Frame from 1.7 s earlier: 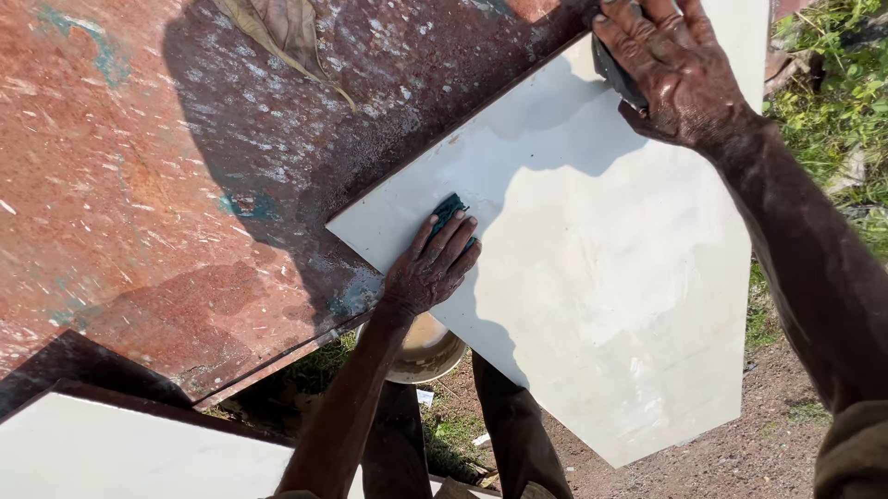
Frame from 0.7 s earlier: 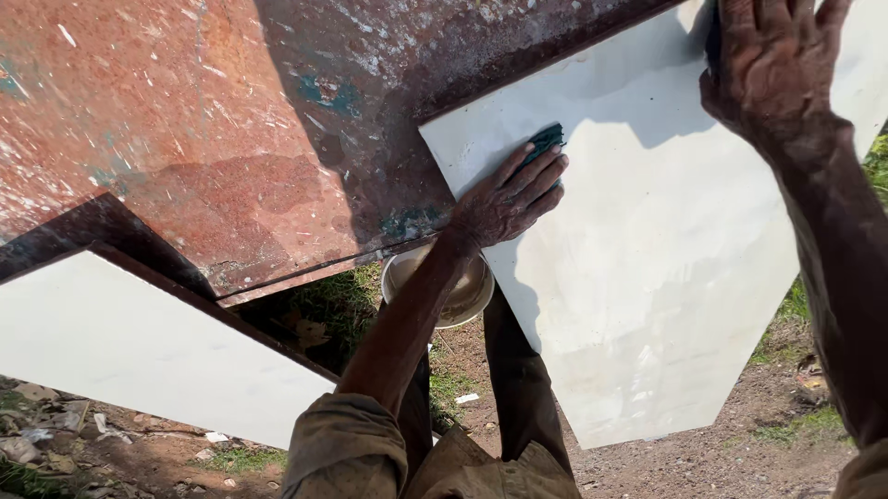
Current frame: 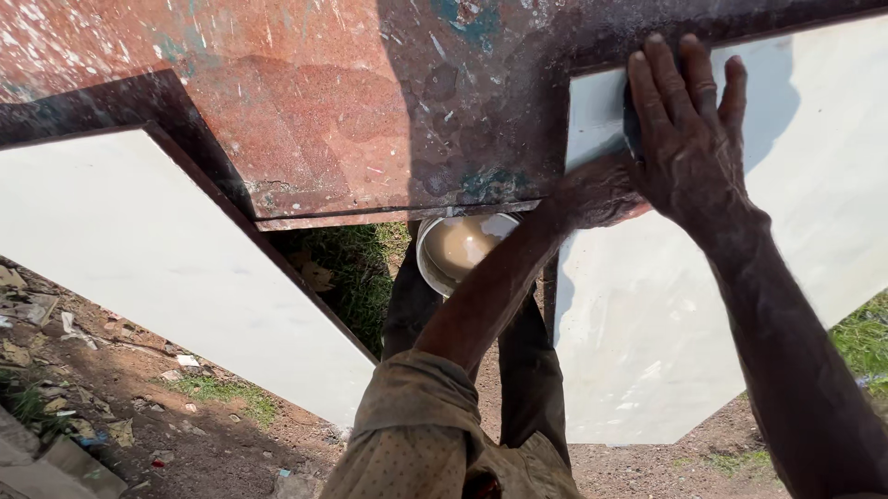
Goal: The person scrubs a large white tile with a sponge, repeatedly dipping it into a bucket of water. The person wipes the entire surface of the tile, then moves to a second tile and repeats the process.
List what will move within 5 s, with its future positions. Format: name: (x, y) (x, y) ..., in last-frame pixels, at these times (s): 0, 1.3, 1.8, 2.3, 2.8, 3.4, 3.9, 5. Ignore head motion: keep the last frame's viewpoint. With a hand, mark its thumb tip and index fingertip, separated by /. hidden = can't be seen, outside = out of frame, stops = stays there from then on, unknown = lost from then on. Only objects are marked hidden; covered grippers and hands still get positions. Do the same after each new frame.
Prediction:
teal sponge: hidden (614, 143) (622, 140) (677, 130) (708, 120) (710, 120) (682, 132) hidden
dark sanding block: (634, 118) outside outside (736, 85) (583, 117) (576, 117) (707, 85) (620, 130)
left hand: (658, 205)/(684, 166) (597, 207)/(629, 183) (608, 204)/(634, 180) (646, 207)/(679, 171) (649, 204)/(687, 176) (656, 201)/(696, 171) (652, 204)/(688, 174) (618, 201)/(634, 178)
right hand: (635, 123)/(667, 55) outside outside (673, 125)/(705, 44) (598, 161)/(600, 73) (609, 153)/(611, 73) (635, 130)/(648, 54) (614, 147)/(640, 72)

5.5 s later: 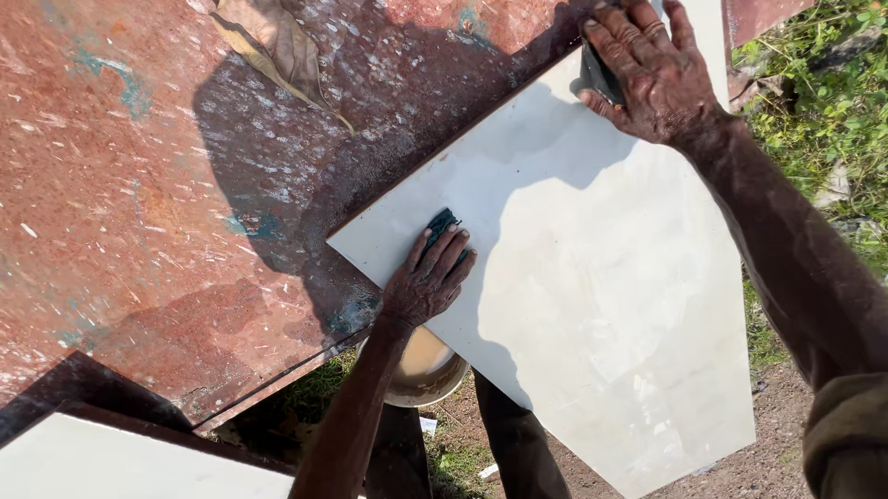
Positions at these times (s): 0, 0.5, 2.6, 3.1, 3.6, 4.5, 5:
teal sponge: (443, 229) (451, 224) (453, 225) (439, 231) (451, 219) (501, 222) (462, 243)
dark sanding block: (599, 72) (642, 45) (488, 157) (664, 33) (529, 117) hidden hidden
left hand: (459, 278)/(472, 250) (468, 278)/(478, 249) (470, 275)/(477, 250) (459, 279)/(468, 253) (469, 273)/(472, 251) (512, 286)/(506, 254) (477, 295)/(480, 271)
right hand: (603, 87)/(621, 24) (613, 97)/(616, 25) (495, 161)/(505, 92) (612, 54)/(632, 1) (467, 166)/(485, 97) (442, 188)/(452, 120) unknown

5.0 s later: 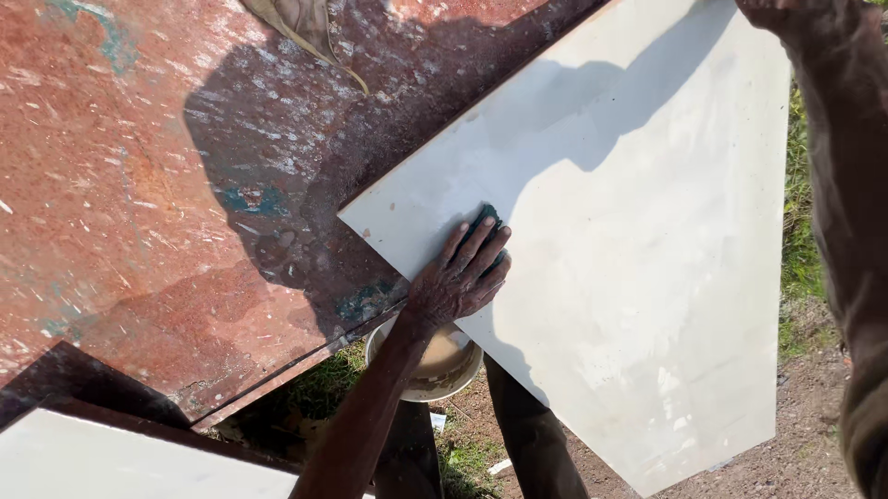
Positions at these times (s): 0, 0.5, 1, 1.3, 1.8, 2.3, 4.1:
teal sponge: (484, 225) (493, 224) (460, 361) (419, 337) (405, 351) (624, 148) (561, 100)
dark sanding block: hidden (565, 79) (439, 321) (455, 328) (420, 325) (614, 78) outside
left hand: (499, 280)/(504, 255) (502, 267)/(507, 241) (464, 355)/(455, 336) (427, 329)/(419, 321) (407, 333)/(409, 317) (629, 141)/(657, 113) (588, 140)/(597, 101)

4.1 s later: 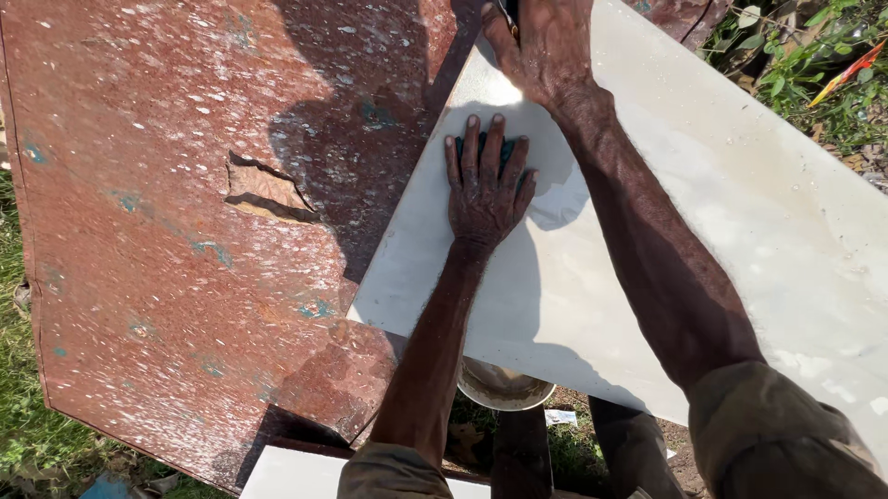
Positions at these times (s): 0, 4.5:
teal sponge: (488, 150) (632, 231)
dark sanding block: (508, 17) outside
left hand: (533, 167)/(521, 136) (652, 240)/(649, 220)
right hand: (502, 32)/(524, 5) outside

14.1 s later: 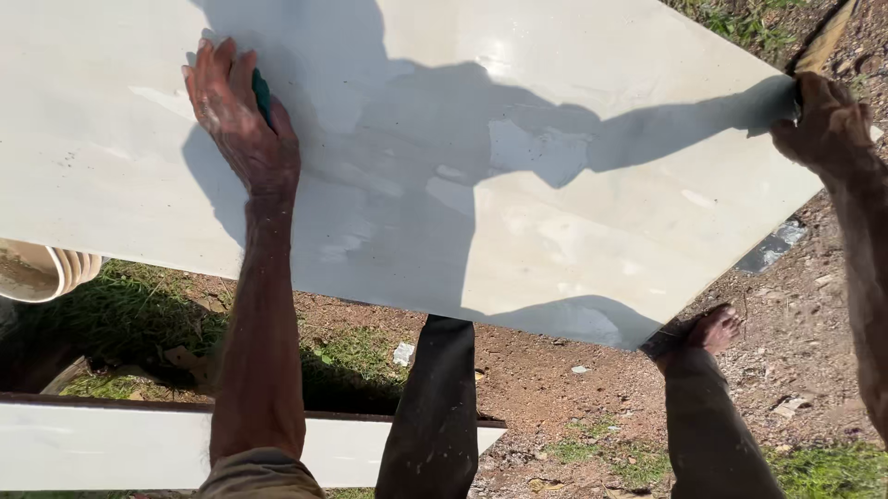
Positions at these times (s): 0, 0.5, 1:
teal sponge: (257, 94) outside outside
dark sanding block: (794, 104) outside outside
left hand: (268, 79)/(256, 33) (4, 21)/outside outside
right hand: (723, 91)/(761, 49) outside outside

